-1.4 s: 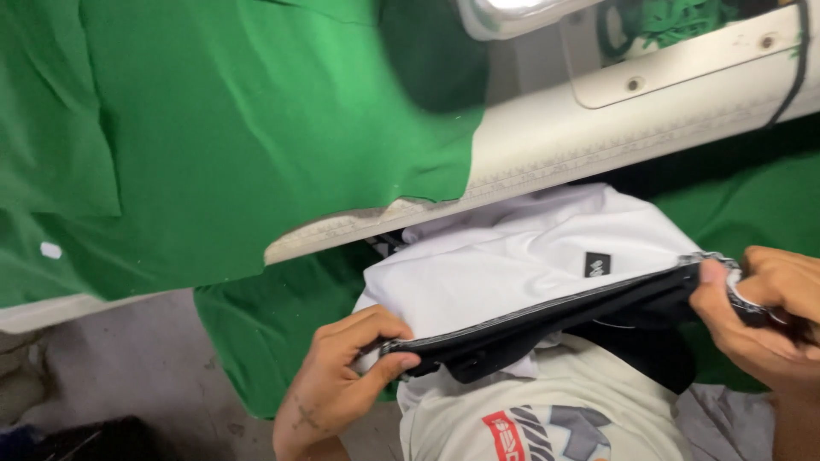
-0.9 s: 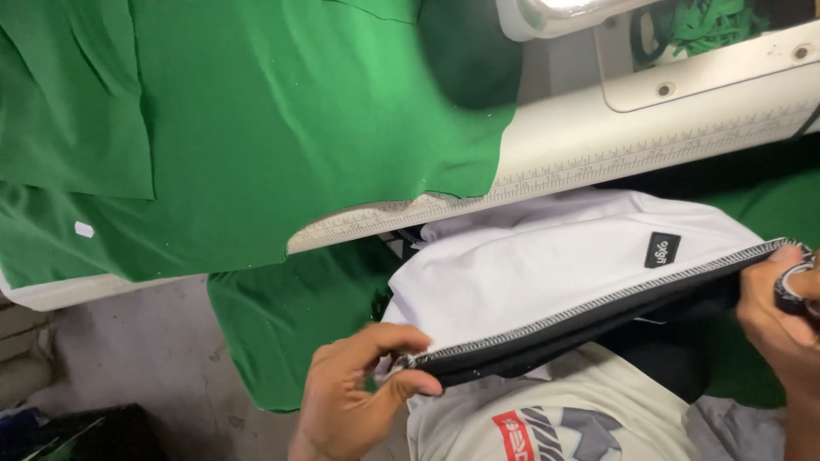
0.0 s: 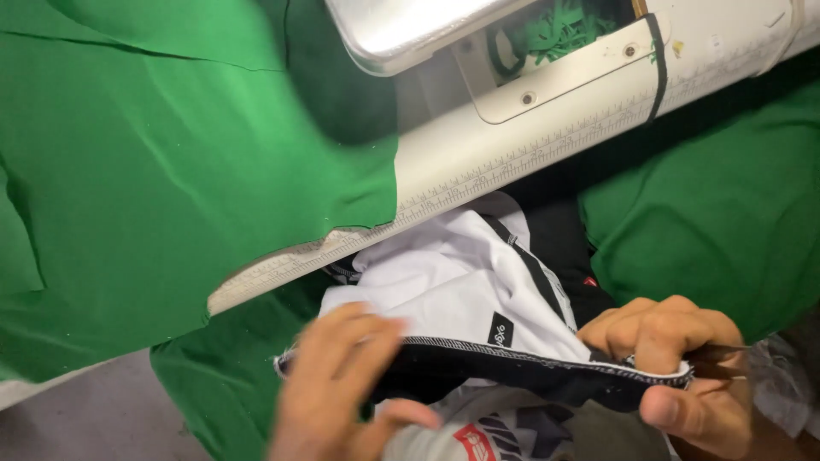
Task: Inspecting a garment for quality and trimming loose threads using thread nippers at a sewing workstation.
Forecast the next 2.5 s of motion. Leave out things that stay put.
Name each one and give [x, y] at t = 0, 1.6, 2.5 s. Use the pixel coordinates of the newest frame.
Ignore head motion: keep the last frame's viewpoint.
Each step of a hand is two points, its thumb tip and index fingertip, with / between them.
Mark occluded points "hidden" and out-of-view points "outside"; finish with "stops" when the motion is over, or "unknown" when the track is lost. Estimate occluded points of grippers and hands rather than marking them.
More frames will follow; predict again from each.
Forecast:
white and black garment: [468, 314] [446, 301] [435, 307]
metal thread nippers: [717, 361] hidden [697, 234]
left hand: [439, 428]/[401, 330] [487, 369]/[481, 307] [451, 391]/[456, 364]
right hand: [654, 401]/[668, 395] [703, 246]/[620, 203] [712, 285]/[623, 199]

